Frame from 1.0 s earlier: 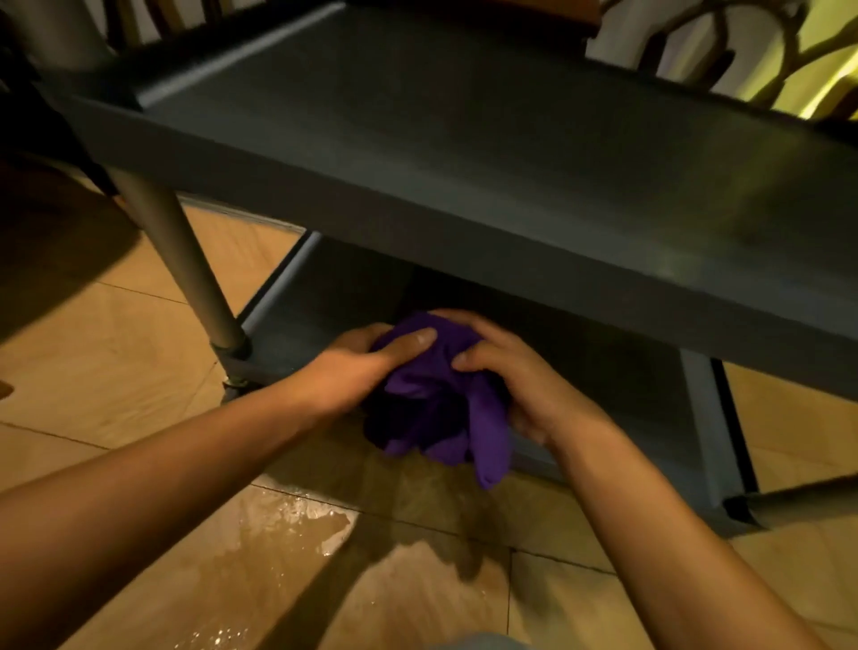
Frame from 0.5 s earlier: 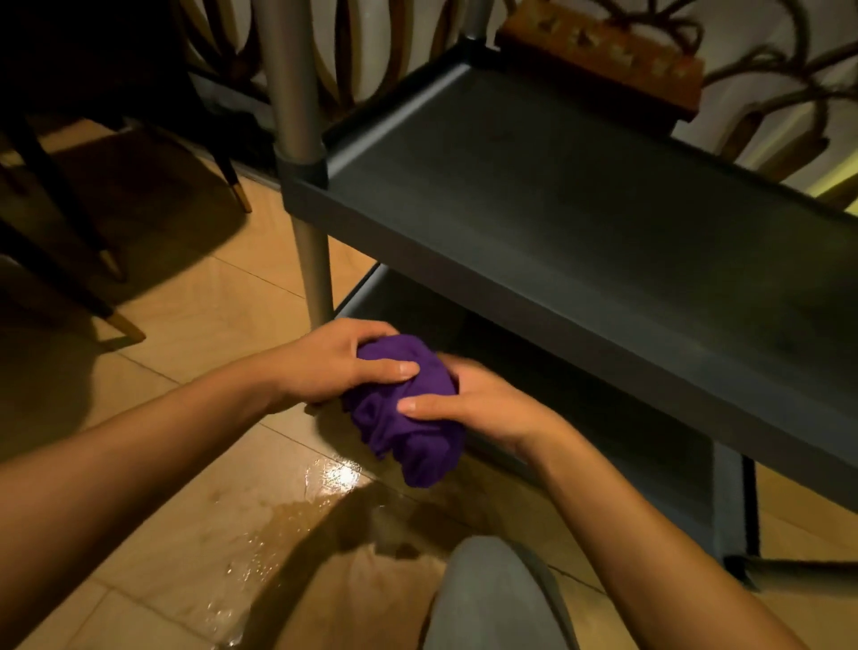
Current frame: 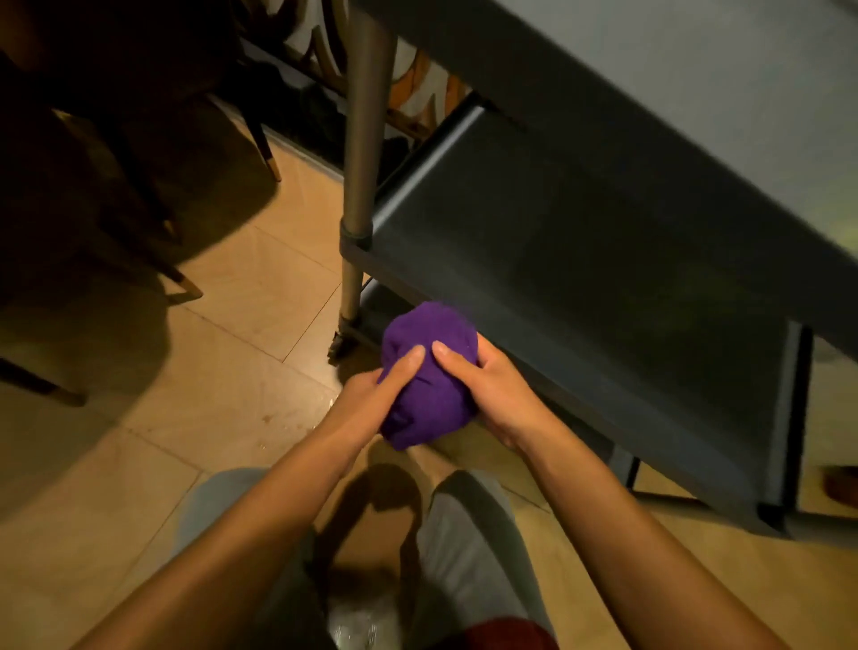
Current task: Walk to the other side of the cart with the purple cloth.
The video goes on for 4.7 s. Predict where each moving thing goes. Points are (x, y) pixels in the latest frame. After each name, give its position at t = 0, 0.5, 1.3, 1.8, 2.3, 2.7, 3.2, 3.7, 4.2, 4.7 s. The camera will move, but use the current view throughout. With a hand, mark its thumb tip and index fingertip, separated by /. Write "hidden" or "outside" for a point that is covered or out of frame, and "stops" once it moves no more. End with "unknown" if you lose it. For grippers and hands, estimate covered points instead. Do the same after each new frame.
purple cloth: (429, 373) (555, 358) hidden hidden hidden hidden hidden outside outside outside
left hand: (424, 349)/(423, 365) (534, 317)/(523, 308) unknown
right hand: (428, 342)/(426, 327) (559, 357)/(547, 317) unknown

